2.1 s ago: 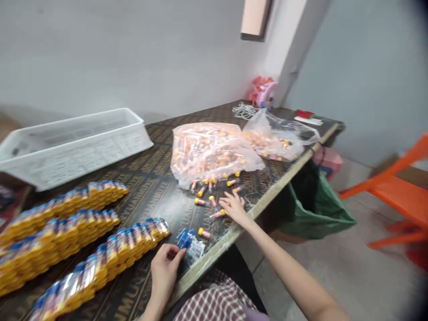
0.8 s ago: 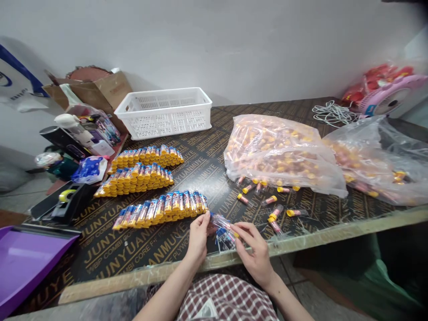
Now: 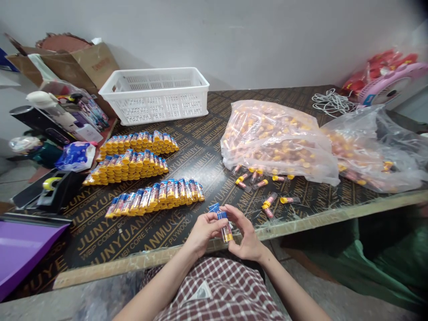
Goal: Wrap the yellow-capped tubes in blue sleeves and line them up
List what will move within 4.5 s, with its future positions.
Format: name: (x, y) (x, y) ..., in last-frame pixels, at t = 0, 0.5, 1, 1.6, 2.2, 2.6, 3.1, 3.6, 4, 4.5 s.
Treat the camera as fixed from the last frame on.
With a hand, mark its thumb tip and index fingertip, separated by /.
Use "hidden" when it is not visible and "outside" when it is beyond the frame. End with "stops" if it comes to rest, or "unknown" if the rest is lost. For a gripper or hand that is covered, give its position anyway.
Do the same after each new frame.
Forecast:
yellow-capped pink tube: (226, 230) (226, 230) (191, 215) (133, 197) hidden hidden hidden hidden hidden hidden
blue printed sleeve: (225, 224) (224, 223) (191, 209) (135, 193) hidden hidden hidden hidden hidden hidden
yellow-capped pink tube: hidden hidden hidden (237, 200) (244, 201) (246, 202) (243, 209) (233, 211) (224, 215) (222, 225)
blue printed sleeve: hidden hidden hidden hidden (215, 214) (215, 215) (213, 213) (210, 207) (210, 207) (220, 218)
left hand: (228, 221)/(229, 219) (229, 221)/(228, 219) (194, 209)/(192, 208) (138, 186)/(137, 188) (213, 217)/(213, 219) (214, 218)/(212, 219) (210, 217)/(209, 220) (209, 204)/(208, 208) (206, 202)/(206, 209) (222, 217)/(225, 215)
right hand: (232, 240)/(227, 208) (231, 241)/(229, 207) (234, 188)/(234, 177) (237, 201)/(232, 195) (244, 205)/(241, 189) (243, 207)/(242, 199) (242, 211)/(239, 206) (241, 223)/(237, 213) (235, 228)/(228, 218) (229, 233)/(227, 206)

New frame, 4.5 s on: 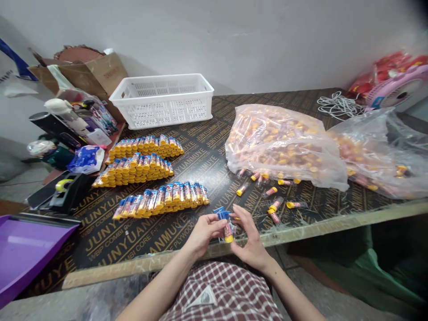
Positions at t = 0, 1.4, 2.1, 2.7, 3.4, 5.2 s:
yellow-capped pink tube: (227, 229) (129, 202) hidden hidden hidden hidden
blue printed sleeve: (225, 222) (129, 195) hidden hidden hidden hidden
yellow-capped pink tube: (241, 189) (241, 189) (248, 197) (255, 208) (246, 212) hidden
left hand: (228, 221)/(230, 219) (136, 194)/(137, 195) (137, 195)/(146, 197) (218, 223)/(214, 223) (215, 222)/(214, 223) (225, 228)/(223, 228)
right hand: (235, 238)/(233, 210) (237, 190)/(235, 184) unknown

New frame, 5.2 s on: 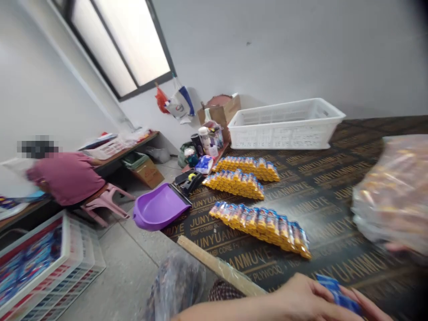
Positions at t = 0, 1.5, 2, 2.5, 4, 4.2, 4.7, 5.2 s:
yellow-capped pink tube: hidden (311, 278) (242, 214) hidden hidden hidden hidden hidden
blue printed sleeve: (344, 301) (308, 268) (244, 209) hidden hidden hidden hidden hidden
row of blue-sleeved tubes: (261, 226) (261, 226) (261, 226) (254, 221) (218, 201) stops
yellow-capped pink tube: outside outside outside outside outside outside outside (397, 319)
left hand: outside/(347, 317) (314, 266)/(306, 265) (253, 210)/(243, 207) (215, 195)/(215, 195) unknown
right hand: (313, 305)/(330, 274) (326, 309)/(334, 264) unknown

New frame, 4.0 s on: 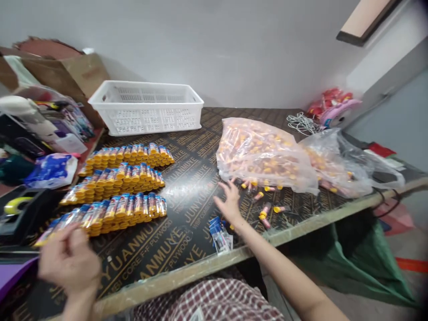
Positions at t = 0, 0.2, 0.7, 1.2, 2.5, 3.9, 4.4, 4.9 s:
yellow-capped pink tube: (233, 227) (233, 227) (235, 227) (242, 217) (234, 220) (227, 240) (221, 237) (202, 238)
blue printed sleeve: hidden hidden (216, 226) (215, 225) (209, 217) (224, 233) (219, 231) (201, 233)
right hand: (215, 198)/(217, 185) (245, 191)/(244, 182) (234, 228)/(228, 216) (245, 218)/(241, 215) (241, 230)/(239, 222) (231, 250)/(227, 218) (225, 248)/(225, 214) (243, 197)/(235, 194)

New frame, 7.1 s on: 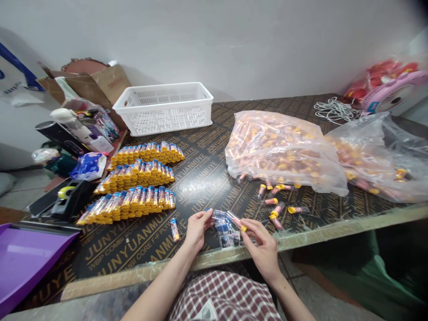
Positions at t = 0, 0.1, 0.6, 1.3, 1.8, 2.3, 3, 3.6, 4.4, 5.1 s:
yellow-capped pink tube: (236, 221) (235, 221) (225, 231) (227, 238) (223, 237) (164, 231) stops
blue printed sleeve: (218, 216) (218, 216) (222, 224) (226, 232) (221, 230) (163, 227) (166, 228) stops
yellow-capped pink tube: (272, 202) (272, 202) (272, 202) (272, 202) (272, 202) (272, 202) (247, 215) (236, 219) (222, 233) (226, 235)
blue printed sleeve: hidden hidden hidden hidden hidden hidden (222, 222) (215, 214) (219, 225) (224, 229)
left hand: (214, 210)/(213, 214) (213, 210)/(211, 214) (223, 220)/(223, 216) (230, 230)/(227, 233) (227, 227)/(223, 231) (170, 222)/(159, 224) (223, 230)/(220, 231) (213, 210)/(212, 213) (223, 222)/(223, 219) (231, 234)/(232, 230)
right hand: (244, 233)/(240, 223) (243, 233)/(239, 223) (234, 239)/(230, 218) (234, 251)/(231, 216) (230, 250)/(230, 213) (251, 209)/(249, 200) (244, 216)/(241, 211) (243, 230)/(241, 221) (232, 242)/(226, 216) (231, 248)/(227, 214)

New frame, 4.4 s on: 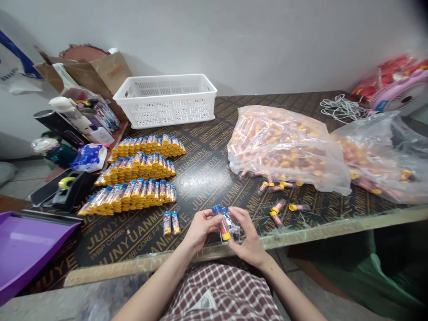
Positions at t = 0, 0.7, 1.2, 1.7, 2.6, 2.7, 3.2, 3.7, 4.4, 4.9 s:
yellow-capped pink tube: (223, 227) (228, 230) (164, 218) (159, 223) stops
blue printed sleeve: (221, 220) (226, 224) (163, 213) (159, 220) stops
yellow-capped pink tube: (263, 187) (263, 187) (263, 187) (264, 186) (250, 205) (251, 208) (239, 211) (221, 215) (229, 230) (228, 229)
blue printed sleeve: hidden hidden hidden hidden (223, 217) (222, 213) (214, 206) (213, 208) (227, 224) (226, 223)
left hand: (225, 217)/(225, 214) (233, 230)/(233, 225) (177, 215)/(164, 205) (203, 209)/(199, 212) (222, 223)/(221, 224) (222, 218)/(217, 219) (212, 203)/(211, 206) (214, 204)/(213, 205) (232, 224)/(233, 228) (232, 225)/(233, 228)
right hand: (233, 236)/(228, 211) (232, 243)/(229, 210) (238, 219)/(243, 196) (256, 189)/(263, 184) (244, 206)/(249, 203) (247, 208)/(251, 201) (245, 221)/(241, 211) (233, 228)/(225, 217) (234, 243)/(231, 208) (232, 243)/(232, 207)

